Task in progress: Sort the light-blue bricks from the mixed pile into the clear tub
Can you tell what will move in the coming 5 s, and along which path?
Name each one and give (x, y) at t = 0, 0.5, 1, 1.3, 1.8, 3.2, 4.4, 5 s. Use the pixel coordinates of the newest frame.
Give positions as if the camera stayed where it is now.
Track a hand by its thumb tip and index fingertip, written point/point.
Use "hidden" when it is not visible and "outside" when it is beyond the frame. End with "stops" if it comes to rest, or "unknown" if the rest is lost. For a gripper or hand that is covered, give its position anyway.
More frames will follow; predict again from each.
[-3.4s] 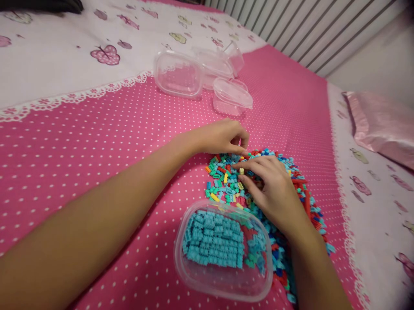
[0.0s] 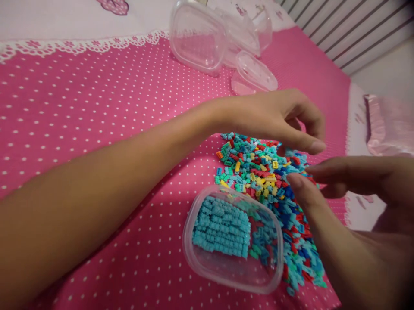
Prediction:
small light-blue brick: hidden (291, 165) (289, 166) (278, 169) hidden (244, 236) hidden hidden
left hand: (320, 153)/(303, 160) (313, 164)/(306, 171) (289, 166)/(302, 171) (274, 171)/(295, 174) (295, 156)/(293, 152) (282, 159)/(282, 156) (269, 149)/(273, 139) (278, 145)/(279, 129)

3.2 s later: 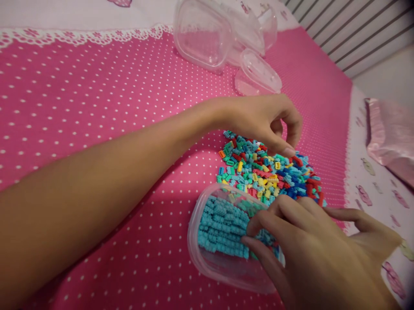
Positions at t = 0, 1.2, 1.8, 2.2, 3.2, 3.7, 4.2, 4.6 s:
long red brick strip: hidden (319, 203) (319, 203) (319, 203) (288, 159) (294, 152) (291, 151) (288, 152)
left hand: (286, 159)/(286, 156) (272, 149)/(275, 139) (281, 145)/(281, 129) (282, 135)/(290, 109) (310, 163)/(304, 155) (306, 150)/(293, 143) (303, 147)/(301, 143) (296, 149)/(297, 144)
right hand: (257, 224)/(257, 232) (316, 154)/(301, 145) (312, 149)/(298, 144) (355, 160)/(336, 172) (317, 156)/(296, 170) (315, 162)/(314, 153) (310, 157)/(305, 157) (306, 157)/(303, 156)

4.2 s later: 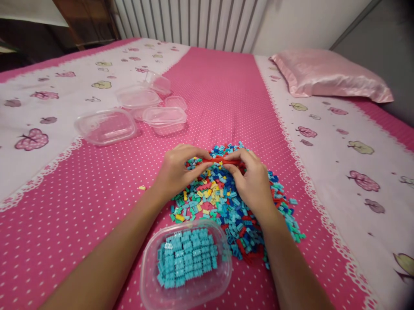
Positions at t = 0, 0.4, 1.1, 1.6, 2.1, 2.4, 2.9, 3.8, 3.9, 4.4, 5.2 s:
long red brick strip: (219, 160) (218, 162) (217, 166) (217, 167) (217, 169) (216, 169) (217, 163) (202, 155) (203, 156) (209, 156) (218, 156)
left hand: (212, 163)/(210, 160) (211, 165)/(210, 161) (212, 169)/(214, 166) (213, 170)/(214, 166) (214, 172)/(213, 169) (213, 172)/(213, 170) (210, 166)/(210, 163) (196, 159)/(196, 157) (197, 160)/(197, 158) (201, 159)/(200, 158) (202, 158)/(201, 158)
right hand: (226, 162)/(224, 163) (225, 163)/(223, 163) (222, 166)/(220, 166) (219, 169)/(218, 167) (219, 168)/(219, 169) (218, 170)/(219, 170) (226, 164)/(225, 160) (249, 159)/(240, 158) (245, 162)/(239, 162) (246, 157)/(238, 156) (242, 157)/(235, 153)

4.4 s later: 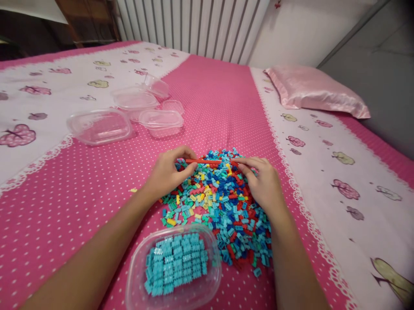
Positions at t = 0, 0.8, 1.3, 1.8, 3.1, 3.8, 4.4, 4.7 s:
long red brick strip: (204, 161) (212, 161) (212, 161) (213, 165) (210, 173) (207, 173) (213, 171) (215, 169)
left hand: (196, 164)/(195, 162) (197, 163)/(196, 162) (198, 163)/(196, 163) (204, 169)/(203, 167) (209, 176)/(208, 175) (201, 182)/(202, 172) (190, 170)/(191, 167) (194, 169)/(194, 167)
right hand: (239, 164)/(232, 162) (235, 163)/(229, 159) (235, 164)/(228, 161) (229, 166)/(223, 163) (215, 172)/(214, 170) (218, 171)/(214, 166) (183, 216)/(183, 210) (184, 208)/(183, 207)

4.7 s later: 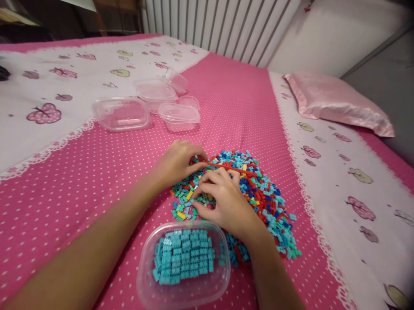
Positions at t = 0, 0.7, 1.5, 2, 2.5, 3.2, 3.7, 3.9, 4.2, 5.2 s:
long red brick strip: (228, 168) hidden hidden hidden (234, 177) stops
small light-blue brick: (192, 201) (222, 175) (221, 173) (220, 180) (176, 287) (185, 276) (182, 276) (189, 277) (199, 273) (196, 271)
left hand: (208, 165)/(206, 163) (222, 176)/(221, 174) (222, 177)/(219, 169) (222, 185)/(211, 173) (216, 181)/(203, 172) (209, 174)/(210, 174) (209, 173)/(211, 175) (209, 173)/(211, 174) (209, 173)/(210, 175) (206, 176)/(209, 175)
right hand: (194, 202)/(194, 201) (221, 178)/(219, 179) (222, 174)/(220, 172) (220, 182)/(219, 179) (190, 277)/(177, 295) (195, 269)/(187, 280) (192, 267)/(185, 277) (198, 269)/(190, 277) (209, 271)/(199, 273) (206, 263)/(199, 270)

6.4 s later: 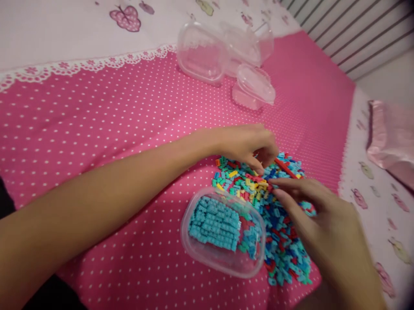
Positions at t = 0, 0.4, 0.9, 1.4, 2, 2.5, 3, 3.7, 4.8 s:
small light-blue brick: hidden (244, 184) (262, 224) (238, 247) (230, 240) (228, 236) (228, 237) (227, 235) hidden
left hand: (262, 174)/(264, 174) (282, 147)/(272, 156) (277, 147)/(265, 154) (276, 149)/(264, 155) (274, 149)/(265, 157) (274, 150)/(267, 159) (274, 149)/(267, 159) (273, 149)/(267, 158) (230, 158)/(231, 156)
right hand: (286, 192)/(277, 188) (247, 185)/(245, 182) (270, 224)/(264, 217) (250, 248)/(242, 253) (243, 240)/(234, 241) (242, 239)/(236, 245) (239, 239)/(234, 242) (240, 236)/(233, 243) (229, 181)/(232, 173)

